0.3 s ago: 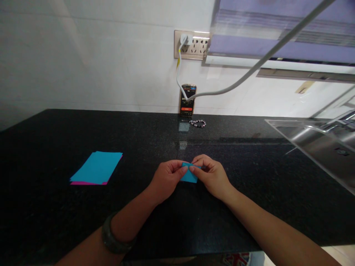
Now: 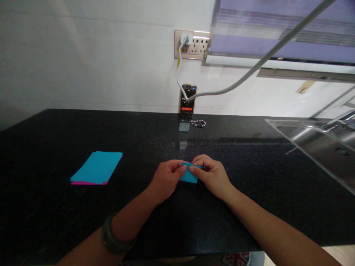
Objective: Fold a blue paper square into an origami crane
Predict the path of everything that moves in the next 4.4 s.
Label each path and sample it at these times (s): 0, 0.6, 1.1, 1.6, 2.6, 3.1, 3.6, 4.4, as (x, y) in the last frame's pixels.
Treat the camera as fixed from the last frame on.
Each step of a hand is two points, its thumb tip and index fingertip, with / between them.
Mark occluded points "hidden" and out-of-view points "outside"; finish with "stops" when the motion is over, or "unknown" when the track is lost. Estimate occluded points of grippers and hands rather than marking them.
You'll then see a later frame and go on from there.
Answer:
right hand: (191, 168)/(192, 170) (193, 167)/(191, 167) (194, 169)/(191, 169) (193, 171)/(190, 169) (197, 176)/(188, 175) (197, 175)/(191, 176) (195, 177)/(189, 175) (189, 172)/(197, 176)

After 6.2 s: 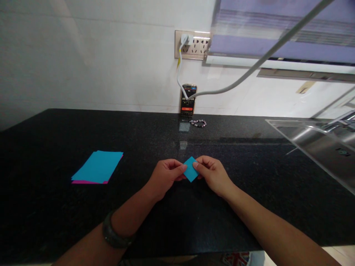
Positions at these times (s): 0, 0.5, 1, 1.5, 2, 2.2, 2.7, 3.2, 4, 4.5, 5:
folded blue origami paper: (191, 169) (191, 174) (191, 171) (184, 161) (187, 161) (188, 163) (188, 163) (190, 170) stops
left hand: (189, 166)/(188, 170) (190, 169)/(190, 174) (191, 167)/(191, 173) (182, 159)/(184, 164) (186, 160)/(189, 164) (187, 161)/(191, 164) (190, 166)/(191, 166) (189, 169)/(191, 166) (188, 166)/(189, 166) stops
right hand: (194, 163)/(195, 169) (190, 168)/(192, 174) (194, 163)/(194, 168) (193, 174)/(191, 165) (195, 167)/(193, 166) (195, 166)/(194, 168) (195, 166)/(193, 168) (192, 173)/(190, 169) (187, 174)/(192, 175) (187, 175)/(191, 176) (190, 168)/(189, 174)

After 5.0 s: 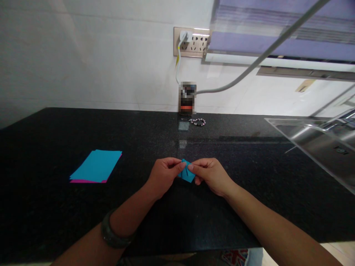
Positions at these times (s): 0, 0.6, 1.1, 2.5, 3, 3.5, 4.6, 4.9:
folded blue origami paper: (187, 171) (187, 171) (187, 171) (191, 166) (191, 164) (189, 174) (190, 160) (187, 163)
left hand: (187, 164)/(188, 166) (188, 165)/(188, 167) (187, 163)/(187, 166) (188, 166)/(189, 172) (188, 169)/(188, 172) (189, 166)/(187, 167) (181, 156)/(185, 166) (183, 159)/(188, 162)
right hand: (189, 166)/(188, 172) (189, 167)/(189, 173) (187, 170)/(189, 175) (189, 169)/(193, 174) (190, 167)/(193, 172) (187, 176)/(194, 180) (197, 165)/(192, 163) (193, 171)/(187, 166)

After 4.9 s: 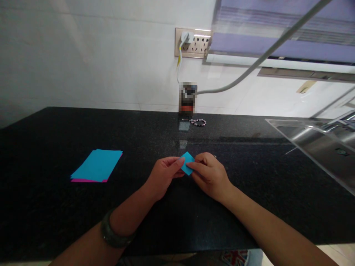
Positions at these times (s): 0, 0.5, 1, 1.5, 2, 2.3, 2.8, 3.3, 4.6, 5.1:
folded blue origami paper: (187, 163) (189, 170) (188, 168) (187, 168) (186, 171) (186, 173) (185, 172) (185, 171) (186, 172) (187, 174)
left hand: (184, 159)/(189, 162) (187, 165)/(189, 163) (185, 162)/(189, 160) (184, 161)/(189, 160) (185, 162)/(188, 163) (184, 163)/(188, 164) (185, 161)/(186, 163) (185, 161)/(186, 163) (185, 160)/(187, 167) (188, 165)/(187, 167)
right hand: (193, 172)/(188, 167) (193, 164)/(194, 163) (193, 164)/(191, 164) (193, 166)/(189, 162) (197, 174)/(185, 169) (197, 175)/(185, 170) (191, 166)/(192, 170) (188, 169)/(191, 172) stops

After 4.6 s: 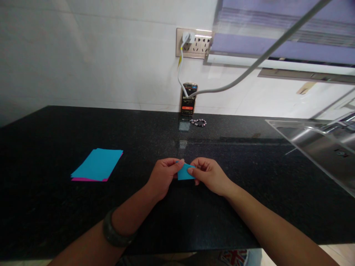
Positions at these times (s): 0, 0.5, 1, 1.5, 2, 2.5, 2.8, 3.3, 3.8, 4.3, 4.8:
folded blue origami paper: (186, 171) (187, 173) (187, 170) (192, 172) (183, 159) (187, 161) (189, 160) (189, 160) (187, 167) (187, 170) (186, 171)
left hand: (186, 160)/(187, 166) (188, 164)/(187, 167) (186, 161)/(186, 164) (193, 169)/(191, 170) (181, 157)/(183, 163) (185, 161)/(188, 166) (187, 162)/(191, 166) (189, 166)/(192, 167) (185, 164)/(184, 158) (187, 164)/(184, 154) (187, 163)/(185, 157)
right hand: (188, 169)/(191, 172) (188, 169)/(192, 173) (192, 163)/(191, 169) (193, 164)/(194, 170) (195, 173)/(192, 159) (193, 169)/(189, 168) (194, 165)/(192, 167) (193, 167)/(191, 155) (187, 174)/(188, 167) (187, 169)/(188, 173) (185, 173)/(184, 177)

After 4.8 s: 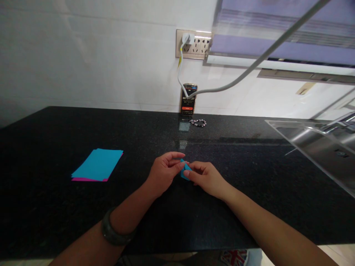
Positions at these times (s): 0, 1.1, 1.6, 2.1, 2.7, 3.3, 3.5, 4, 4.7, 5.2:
folded blue origami paper: (186, 171) (188, 169) (189, 170) (189, 167) (192, 164) (192, 163) (191, 164) (187, 178) (186, 171) (188, 166)
left hand: (187, 163)/(185, 157) (190, 166)/(189, 169) (189, 165)/(189, 169) (187, 166)/(187, 171) (190, 167)/(192, 165) (187, 164)/(191, 165) (189, 165)/(189, 168) (190, 166)/(191, 169) (186, 162)/(184, 168) (184, 159)/(183, 166)
right hand: (184, 173)/(184, 177) (186, 172)/(189, 179) (186, 171)/(191, 180) (187, 170)/(191, 178) (190, 165)/(191, 174) (191, 164)/(190, 171) (190, 166)/(191, 174) (185, 178)/(189, 185) (187, 172)/(192, 180) (191, 165)/(195, 172)

